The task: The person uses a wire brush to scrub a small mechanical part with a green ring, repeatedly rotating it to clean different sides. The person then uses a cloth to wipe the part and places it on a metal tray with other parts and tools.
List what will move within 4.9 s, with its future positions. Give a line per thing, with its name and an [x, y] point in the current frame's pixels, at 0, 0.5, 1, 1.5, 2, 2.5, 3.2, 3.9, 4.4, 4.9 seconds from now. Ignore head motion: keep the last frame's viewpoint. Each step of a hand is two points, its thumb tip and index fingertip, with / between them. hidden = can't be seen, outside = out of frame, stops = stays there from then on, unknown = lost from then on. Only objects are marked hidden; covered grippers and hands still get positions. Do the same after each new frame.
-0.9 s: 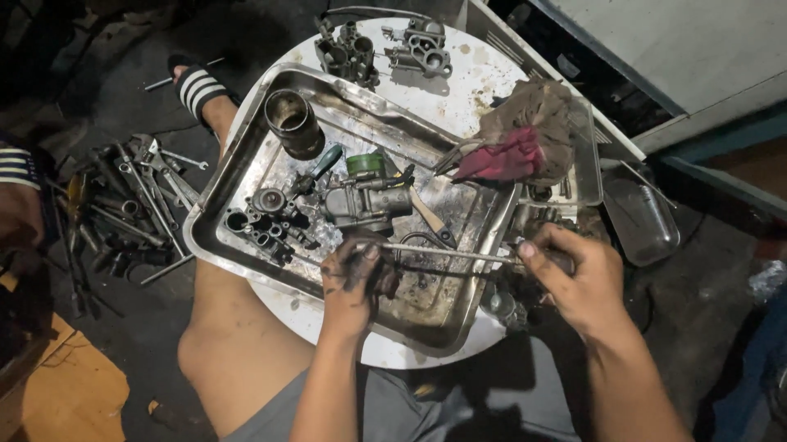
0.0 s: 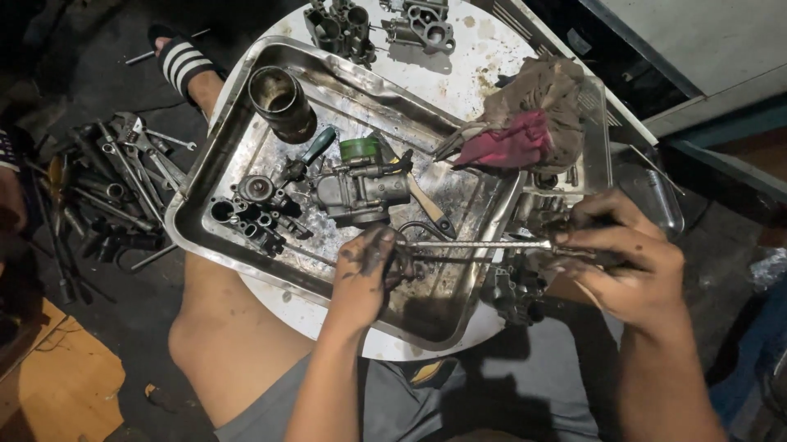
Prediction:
long screwdriver with dark handle: [514, 246] [504, 241] [510, 233] [429, 293] [418, 271] [414, 336] [414, 336] [414, 336] [414, 336] hidden
carburetor body with green ring: [363, 187] [363, 187] [363, 187] [363, 187] [363, 187] [363, 187] [363, 181] [378, 207] [373, 230] [372, 225]
small metal carburetor float bowl: [395, 262] [388, 262] [371, 258] [332, 258] [358, 247] [405, 260] [498, 254] [481, 289] [486, 280] [419, 248]
left hand: [388, 234]/[398, 264] [378, 231]/[392, 259] [376, 237]/[381, 234] [292, 245]/[322, 233] [364, 253]/[364, 207] [425, 276]/[387, 250] [375, 208]/[330, 170] [365, 230]/[341, 176] [358, 267]/[346, 213] [375, 252]/[356, 199]
right hand: [556, 265]/[569, 240] [546, 252]/[576, 212] [563, 250]/[583, 223] [473, 299]/[468, 281] [458, 271]/[437, 251] [432, 291]/[424, 248] [505, 270]/[493, 254] [505, 275]/[475, 269] [473, 308]/[476, 251] [384, 263]/[400, 206]

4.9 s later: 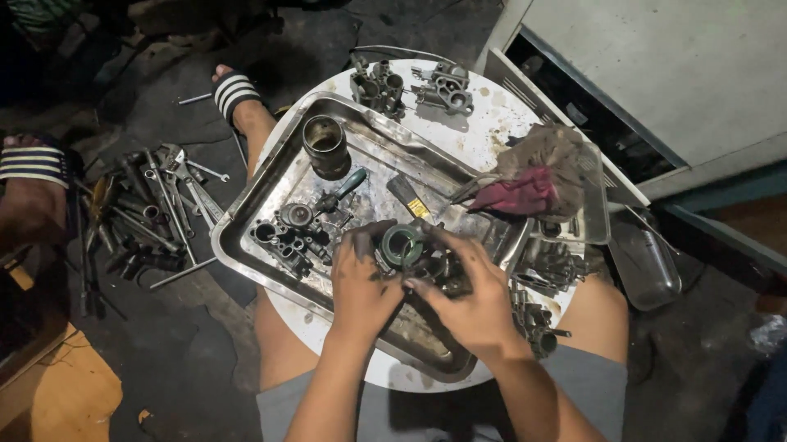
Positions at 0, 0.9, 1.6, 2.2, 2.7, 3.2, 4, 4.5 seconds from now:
carburetor body with green ring: [401, 250] [409, 256] [414, 260] [410, 255] stops
small metal carburetor float bowl: [446, 270] [443, 258] [447, 263] [446, 260] [448, 261] [443, 259] [445, 255] [448, 250]
left hand: [401, 276]/[389, 227] [401, 280]/[389, 240] [409, 283]/[405, 253] [411, 279]/[399, 248] [404, 275]/[393, 246] [405, 262]/[393, 245] [393, 252]/[395, 241] [406, 259]/[395, 240]
right hand: [414, 282]/[433, 232] [407, 276]/[421, 235] [410, 281]/[423, 238] [418, 269]/[427, 235] [417, 276]/[426, 238] [417, 269]/[425, 233] [417, 265]/[426, 231] [442, 259]/[459, 242]

